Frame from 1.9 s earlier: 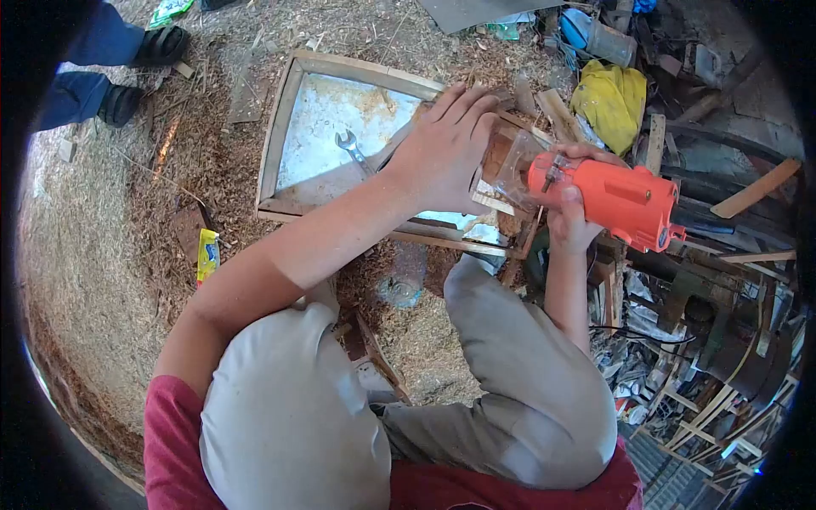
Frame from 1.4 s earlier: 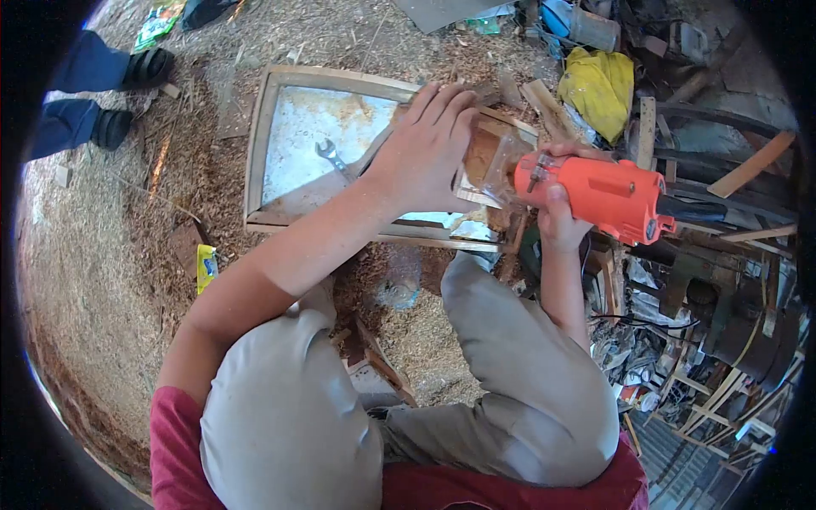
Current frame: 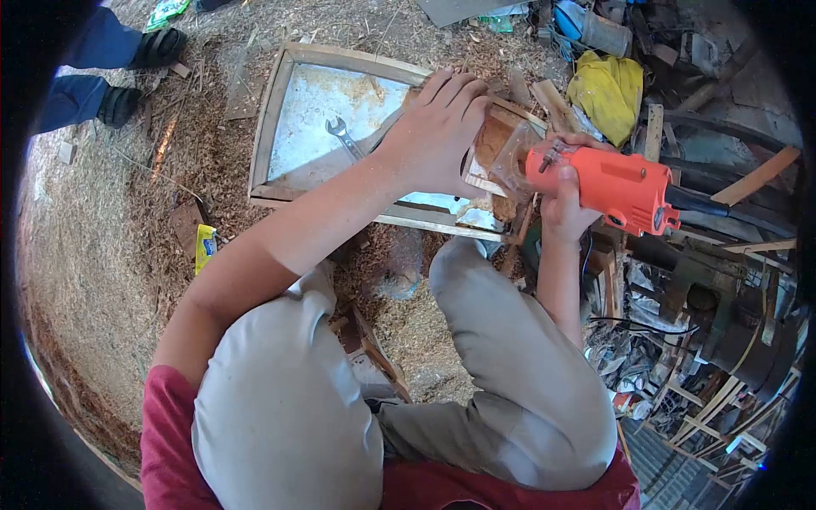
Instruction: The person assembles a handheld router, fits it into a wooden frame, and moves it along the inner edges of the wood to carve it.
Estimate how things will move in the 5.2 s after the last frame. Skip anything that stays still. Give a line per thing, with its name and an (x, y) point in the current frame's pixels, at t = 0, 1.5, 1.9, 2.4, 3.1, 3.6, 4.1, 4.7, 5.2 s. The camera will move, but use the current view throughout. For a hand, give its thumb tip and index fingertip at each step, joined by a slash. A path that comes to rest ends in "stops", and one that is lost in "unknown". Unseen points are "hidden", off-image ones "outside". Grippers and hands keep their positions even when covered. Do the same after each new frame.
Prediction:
orange handheld router: (592, 182) (593, 169) (591, 163) (591, 164) (594, 169) (593, 172) (594, 174) (593, 177) (593, 184)
right hand: (560, 163)/(601, 140) (561, 151)/(596, 131) (556, 146)/(591, 123) (559, 147)/(595, 124) (561, 150)/(604, 128) (561, 153)/(620, 132) (562, 156)/(622, 135) (560, 162)/(623, 141) (560, 167)/(628, 146)

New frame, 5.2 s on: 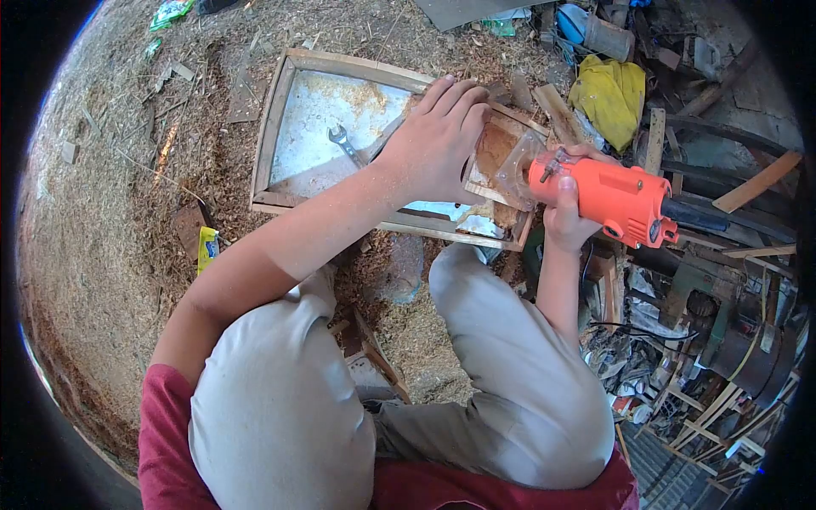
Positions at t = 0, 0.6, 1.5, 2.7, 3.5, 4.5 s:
orange handheld router: (593, 193) (593, 187) (594, 177) (592, 173) (594, 179) (593, 185)
right hand: (561, 176)/(628, 154) (561, 172)/(622, 150) (560, 158)/(600, 136) (557, 154)/(595, 133) (562, 161)/(599, 139) (564, 168)/(609, 147)

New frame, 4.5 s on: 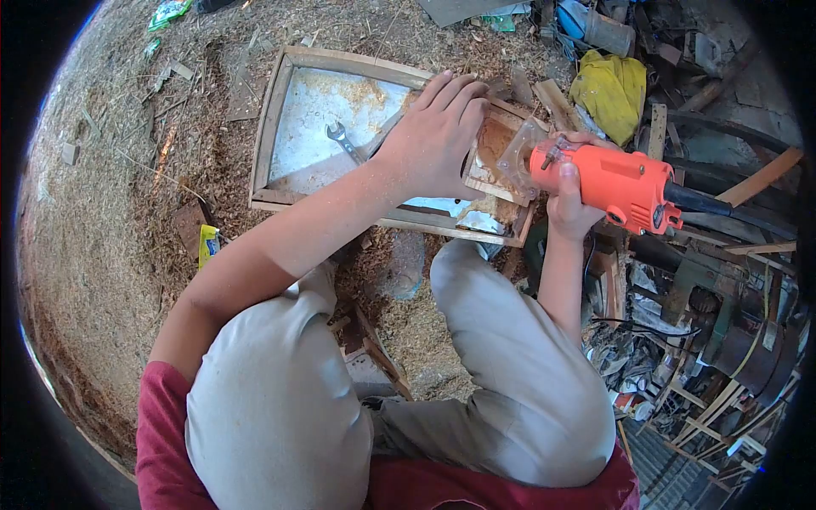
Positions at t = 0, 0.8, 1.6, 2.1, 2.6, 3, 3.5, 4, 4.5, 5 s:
right hand: (564, 163)/(609, 141) (563, 169)/(618, 146) (560, 153)/(617, 126) (559, 153)/(611, 127) (563, 156)/(620, 131) (564, 157)/(616, 133) (565, 160)/(617, 137) (567, 163)/(606, 139) (567, 166)/(625, 145) (567, 173)/(627, 152)

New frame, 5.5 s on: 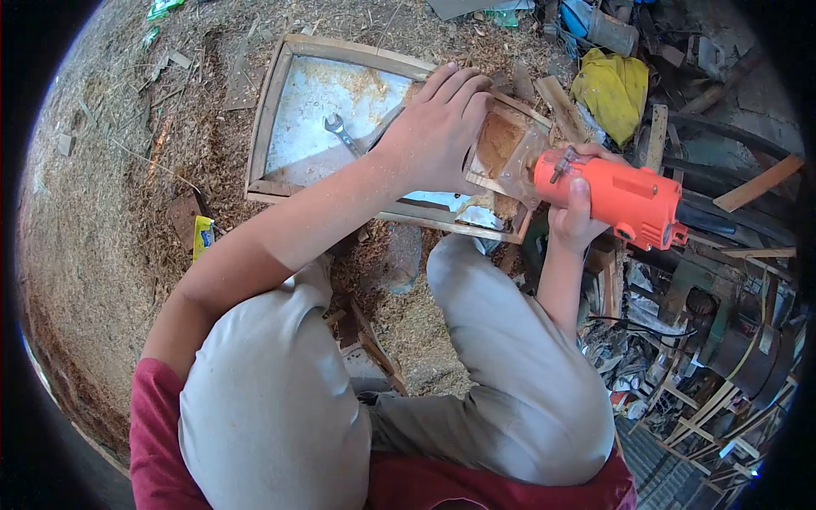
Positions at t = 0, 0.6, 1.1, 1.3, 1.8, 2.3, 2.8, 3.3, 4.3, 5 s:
orange handheld router: (602, 193) (604, 170) (600, 167) (599, 168) (600, 167) (601, 169) (602, 174) (602, 177) (602, 183) (600, 190)
right hand: (578, 179)/(638, 157) (572, 152)/(625, 132) (566, 148)/(621, 125) (565, 150)/(616, 127) (568, 148)/(602, 125) (568, 151)/(611, 130) (568, 155)/(614, 134) (570, 157)/(620, 137) (571, 164)/(628, 146) (570, 171)/(622, 151)

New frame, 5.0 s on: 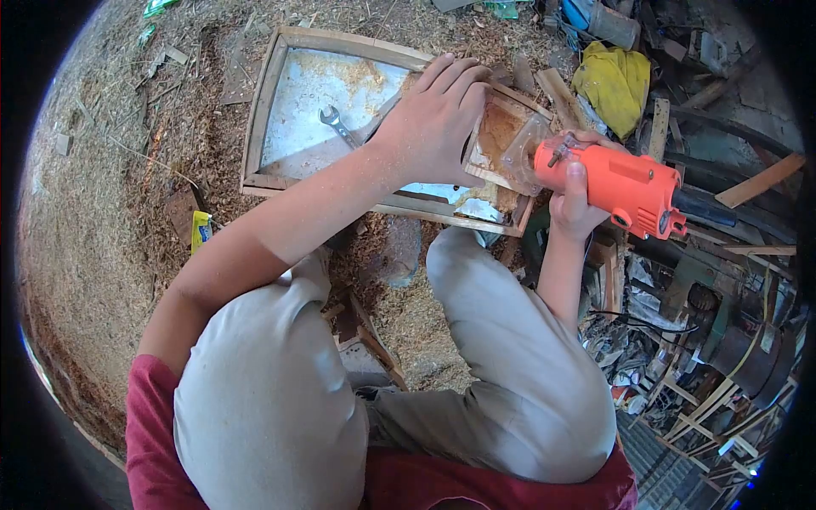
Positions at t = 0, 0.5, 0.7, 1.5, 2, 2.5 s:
orange handheld router: (602, 182) (602, 184) (601, 185) (601, 158) stops
right hand: (571, 163)/(625, 144) (569, 163)/(622, 143) (573, 164)/(625, 146) (569, 138)/(608, 118) (569, 140)/(607, 118) (572, 143)/(619, 120)

